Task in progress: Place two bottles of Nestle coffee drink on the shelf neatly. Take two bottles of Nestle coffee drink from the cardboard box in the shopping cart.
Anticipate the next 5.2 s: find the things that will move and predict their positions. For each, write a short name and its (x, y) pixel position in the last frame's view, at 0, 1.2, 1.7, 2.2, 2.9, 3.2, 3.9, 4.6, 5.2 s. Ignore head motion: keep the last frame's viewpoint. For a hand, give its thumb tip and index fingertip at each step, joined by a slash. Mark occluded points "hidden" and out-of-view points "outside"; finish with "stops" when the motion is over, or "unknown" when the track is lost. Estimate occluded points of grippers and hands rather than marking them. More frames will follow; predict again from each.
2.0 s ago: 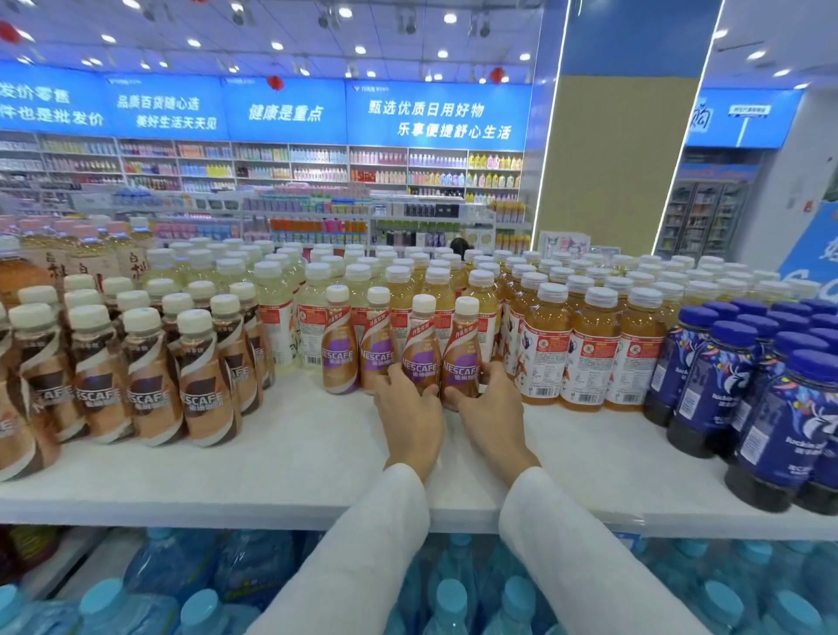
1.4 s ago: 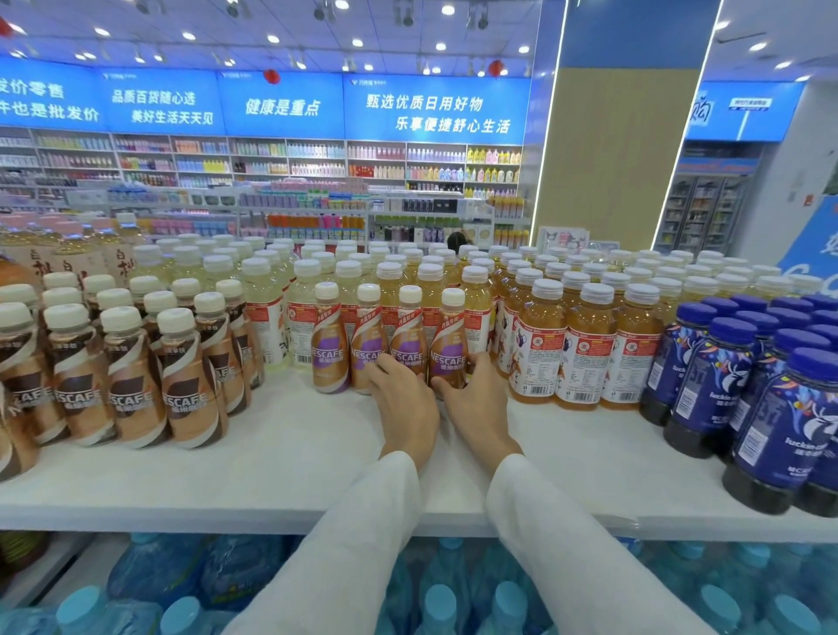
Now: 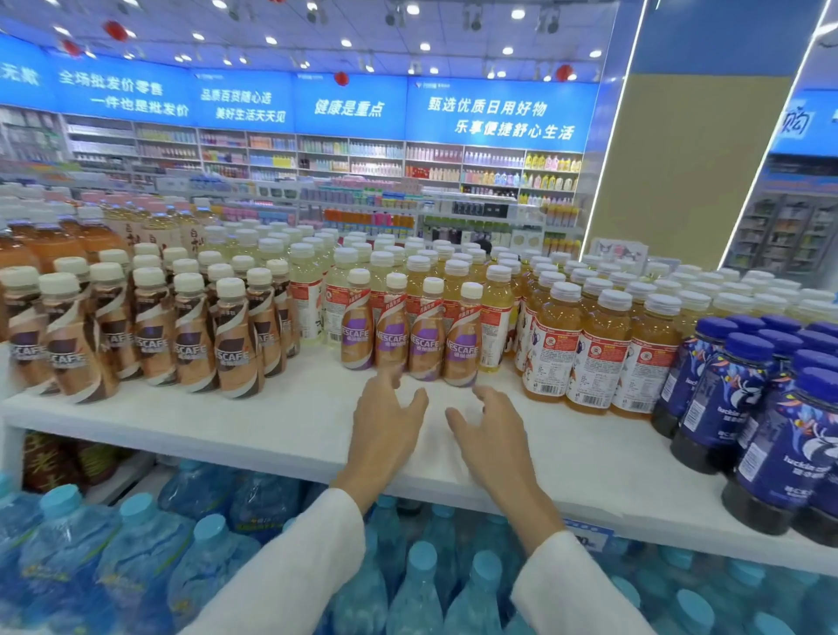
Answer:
left hand: (422, 386)/(401, 366) outside unknown
right hand: (451, 405)/(475, 380) outside outside outside outside outside outside outside outside

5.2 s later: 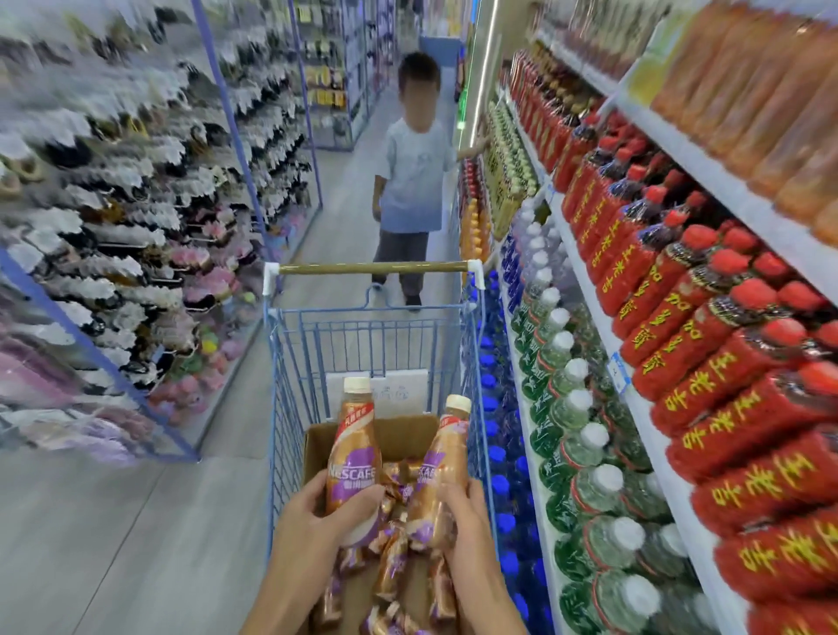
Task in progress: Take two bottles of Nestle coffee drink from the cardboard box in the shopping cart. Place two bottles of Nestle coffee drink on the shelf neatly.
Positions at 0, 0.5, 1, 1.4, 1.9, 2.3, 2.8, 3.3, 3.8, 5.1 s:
purple-label Nescafe coffee bottle: (354, 462) (391, 544) outside hidden hidden hidden hidden hidden hidden hidden
purple-label Nescafe coffee bottle: (439, 475) (507, 588) hidden hidden hidden hidden hidden hidden hidden hidden
left hand: (389, 500)/(370, 482) (418, 612)/(414, 562) outside unknown
right hand: (425, 489)/(433, 474) (490, 632)/(503, 594) unknown

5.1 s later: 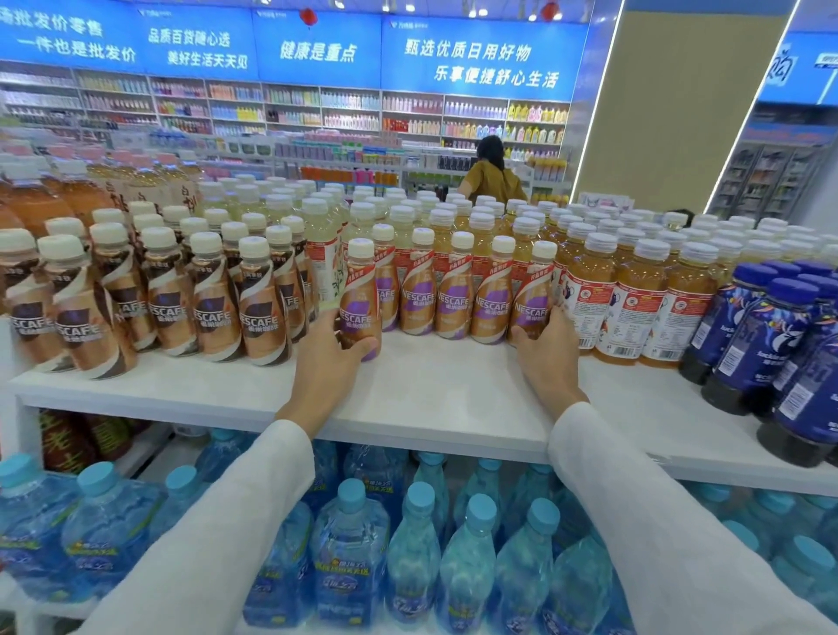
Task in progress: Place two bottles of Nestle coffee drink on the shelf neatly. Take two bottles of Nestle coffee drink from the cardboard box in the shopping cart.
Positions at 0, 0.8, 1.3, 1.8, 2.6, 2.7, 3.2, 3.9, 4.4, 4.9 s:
left hand: (374, 337)/(349, 307) (385, 325)/(352, 299) (387, 329)/(352, 303) (372, 352)/(333, 328) outside outside unknown
right hand: (515, 325)/(544, 301) (515, 324)/(543, 302) (514, 324)/(548, 304) (516, 347)/(536, 333) outside outside outside outside outside outside

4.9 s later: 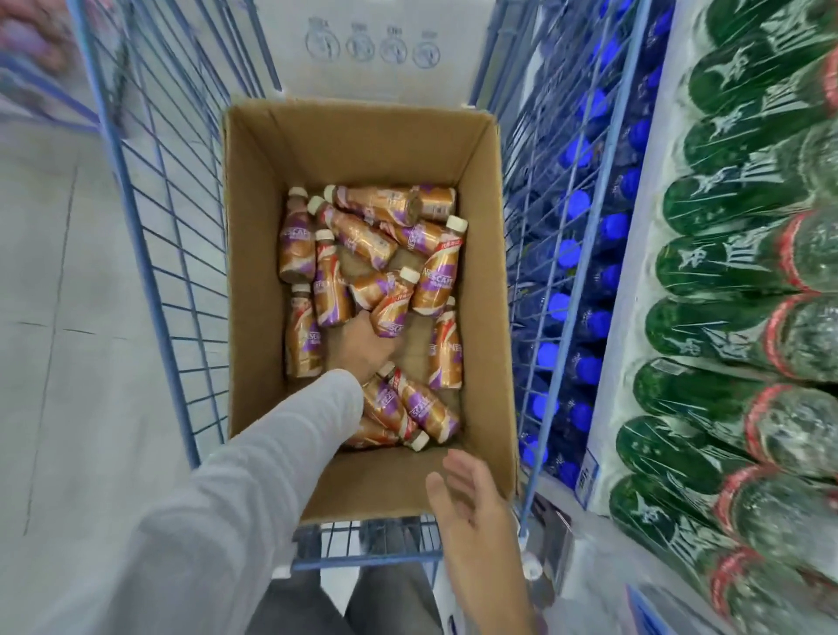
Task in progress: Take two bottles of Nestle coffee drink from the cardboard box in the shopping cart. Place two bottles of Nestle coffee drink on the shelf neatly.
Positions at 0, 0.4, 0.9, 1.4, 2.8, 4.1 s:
purple-label Nescafe coffee bottle: (392, 306) (317, 332) (258, 408) (268, 407) hidden hidden
purple-label Nescafe coffee bottle: (440, 268) (440, 268) (443, 260) (441, 340) hidden hidden
left hand: (406, 336)/(384, 321) (348, 363)/(310, 345) (296, 429)/(250, 415) (326, 462)/(256, 422) unknown
right hand: (430, 472)/(439, 451) (414, 331)/(441, 320) (411, 284)/(455, 284) (402, 370)/(455, 344) unknown

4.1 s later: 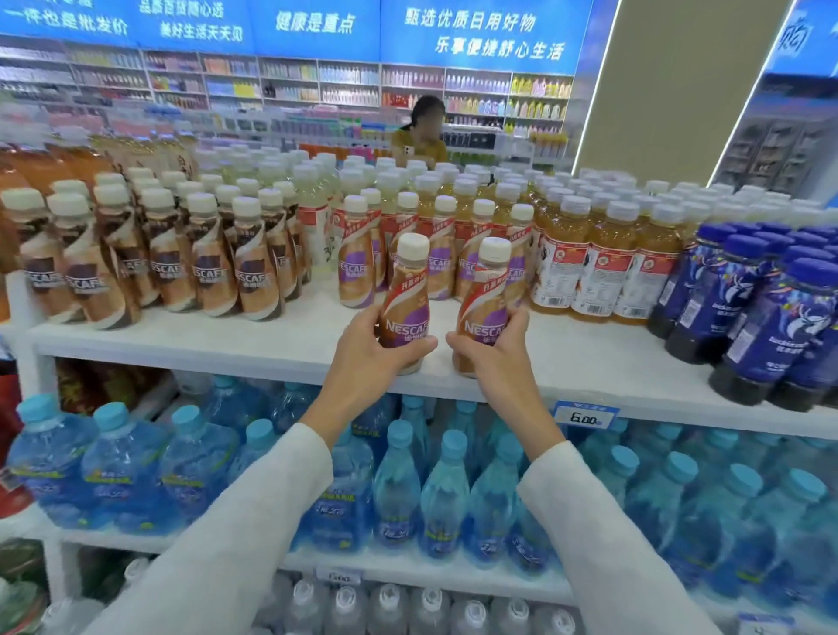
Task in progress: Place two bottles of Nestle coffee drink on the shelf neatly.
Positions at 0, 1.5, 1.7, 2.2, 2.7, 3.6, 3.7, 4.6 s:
purple-label Nescafe coffee bottle: (406, 304) (398, 274) (398, 262) stops
purple-label Nescafe coffee bottle: (483, 308) (438, 277) (436, 265) (435, 260) (436, 260) (435, 260) (435, 261) (428, 267)
left hand: (437, 335)/(407, 305) (414, 315)/(382, 295) (409, 299)/(384, 283) (407, 292)/(381, 277) (396, 284)/(374, 274) (370, 284)/(352, 260) (372, 285)/(350, 260) (171, 570)/(166, 547)
right hand: (447, 336)/(486, 310) (420, 315)/(455, 292) (419, 301)/(451, 280) (420, 295)/(450, 276) (421, 294)/(451, 273) (420, 292)/(451, 273) (420, 292)/(450, 273) (351, 511)/(351, 489)

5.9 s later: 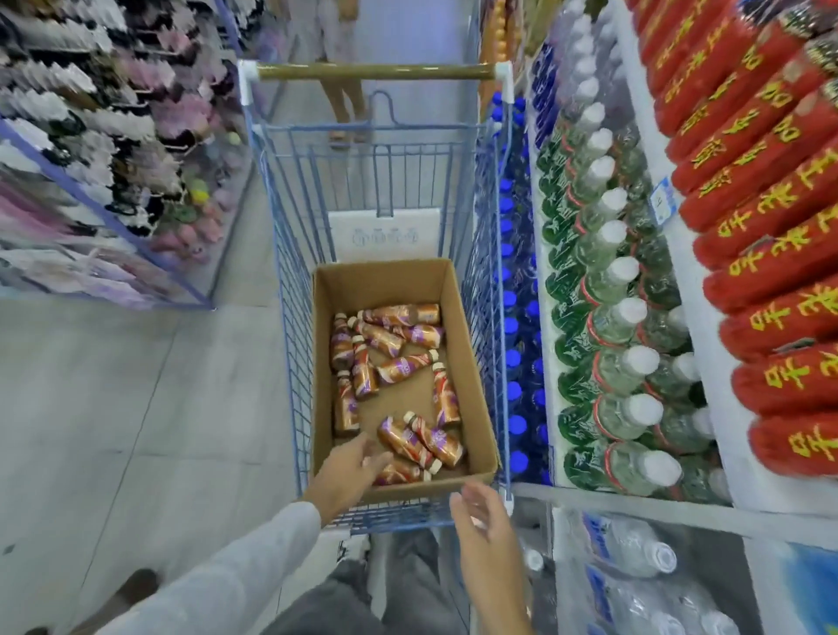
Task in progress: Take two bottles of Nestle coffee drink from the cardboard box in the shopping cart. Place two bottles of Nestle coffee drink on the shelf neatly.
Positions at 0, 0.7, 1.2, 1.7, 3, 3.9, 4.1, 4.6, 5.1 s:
purple-label Nescafe coffee bottle: (398, 473) (398, 473) (398, 473) (355, 411) (399, 365) outside hidden hidden hidden
purple-label Nescafe coffee bottle: (435, 440) (435, 440) (435, 440) (429, 430) (494, 386) outside hidden hidden hidden
left hand: (393, 454)/(383, 445) (398, 437)/(402, 411) (386, 451)/(390, 419) (375, 432)/(349, 424) (427, 413)/(398, 383) outside unknown
right hand: (454, 493)/(459, 482) (456, 433)/(459, 425) (443, 439)/(446, 433) (421, 433)/(436, 423) (466, 418)/(478, 371) unknown

